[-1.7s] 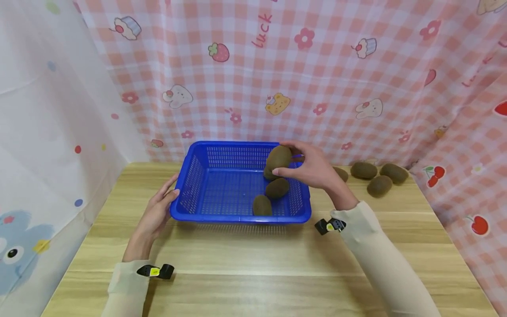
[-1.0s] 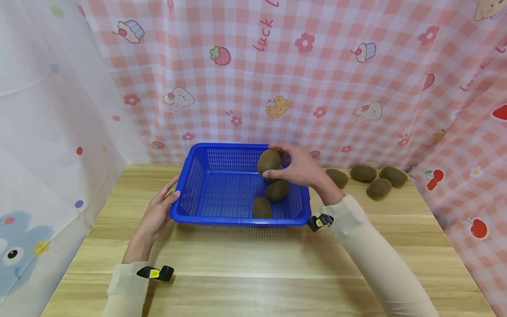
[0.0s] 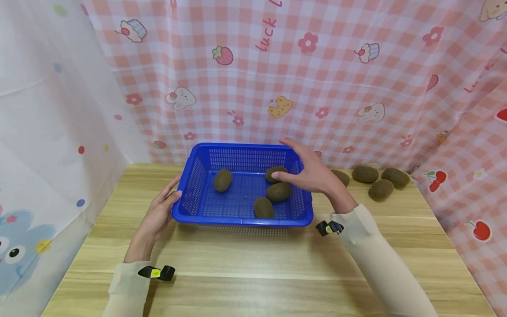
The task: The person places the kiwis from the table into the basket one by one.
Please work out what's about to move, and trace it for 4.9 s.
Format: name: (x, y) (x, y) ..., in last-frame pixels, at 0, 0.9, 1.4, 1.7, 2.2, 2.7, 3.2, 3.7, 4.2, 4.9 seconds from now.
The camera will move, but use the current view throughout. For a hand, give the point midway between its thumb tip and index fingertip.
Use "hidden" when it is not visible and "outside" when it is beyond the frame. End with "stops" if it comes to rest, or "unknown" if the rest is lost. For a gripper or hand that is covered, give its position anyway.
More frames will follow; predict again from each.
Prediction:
brown kiwi: (341, 178) (341, 178) (341, 178) (341, 178) (341, 178) (341, 178) (335, 177) (336, 177) (336, 173) (331, 165)
right hand: (274, 157) (302, 153) (316, 157) (322, 159) (329, 165) (331, 171) (329, 175) (331, 172) (330, 169) (324, 161)

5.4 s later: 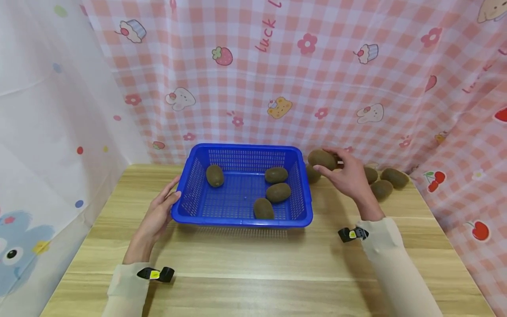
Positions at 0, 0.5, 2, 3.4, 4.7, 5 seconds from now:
brown kiwi: (322, 160) (308, 157) (246, 173) stops
right hand: (315, 157) (300, 155) (265, 162) (291, 162) (339, 163) (353, 166)

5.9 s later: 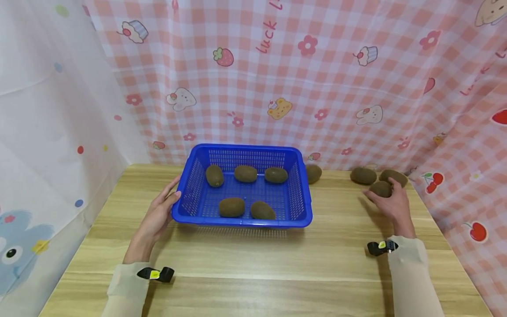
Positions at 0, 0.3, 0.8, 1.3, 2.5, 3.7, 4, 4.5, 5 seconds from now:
brown kiwi: (380, 189) (380, 190) (378, 190) (377, 187) (355, 171) (317, 165) (307, 167) (289, 172) (276, 193)
right hand: (372, 182) (374, 185) (371, 185) (369, 181) (350, 167) (311, 163) (301, 165) (285, 171) (283, 178)

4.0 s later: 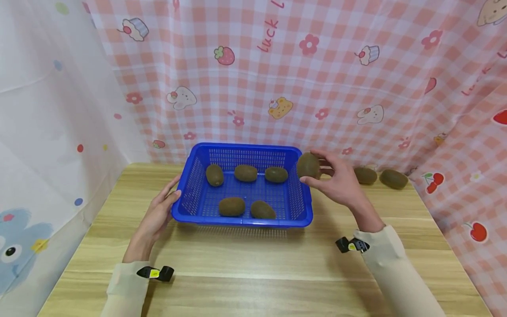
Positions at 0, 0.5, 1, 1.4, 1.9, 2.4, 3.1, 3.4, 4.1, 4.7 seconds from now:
brown kiwi: (308, 166) (290, 172) (277, 192) stops
right hand: (302, 164) (285, 171) (283, 177) (294, 171) (310, 166) (324, 165) (340, 164) (348, 164) (355, 169) (357, 171)

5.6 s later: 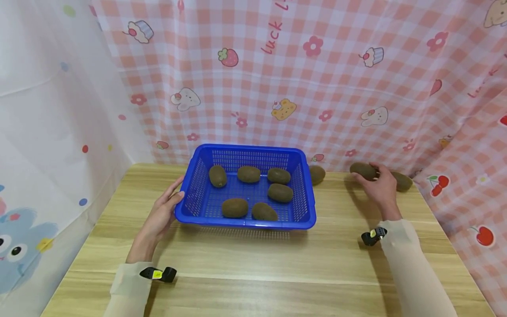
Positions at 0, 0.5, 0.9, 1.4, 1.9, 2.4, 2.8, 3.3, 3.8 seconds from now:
brown kiwi: (363, 171) (356, 169) (348, 165) (337, 163) (323, 164) (306, 166) (292, 168) (278, 172) (260, 184)
right hand: (357, 167) (350, 165) (341, 163) (331, 160) (318, 162) (300, 164) (287, 167) (273, 171) (274, 169)

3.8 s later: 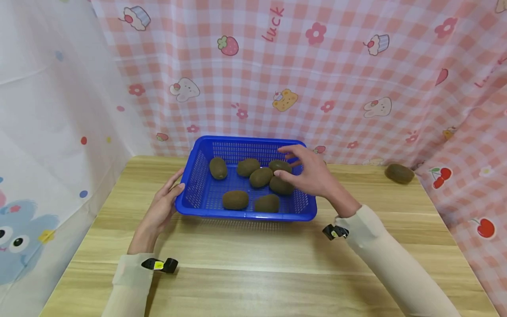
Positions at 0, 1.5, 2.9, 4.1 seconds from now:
right hand: (275, 162) (326, 151) (383, 157) (389, 169)

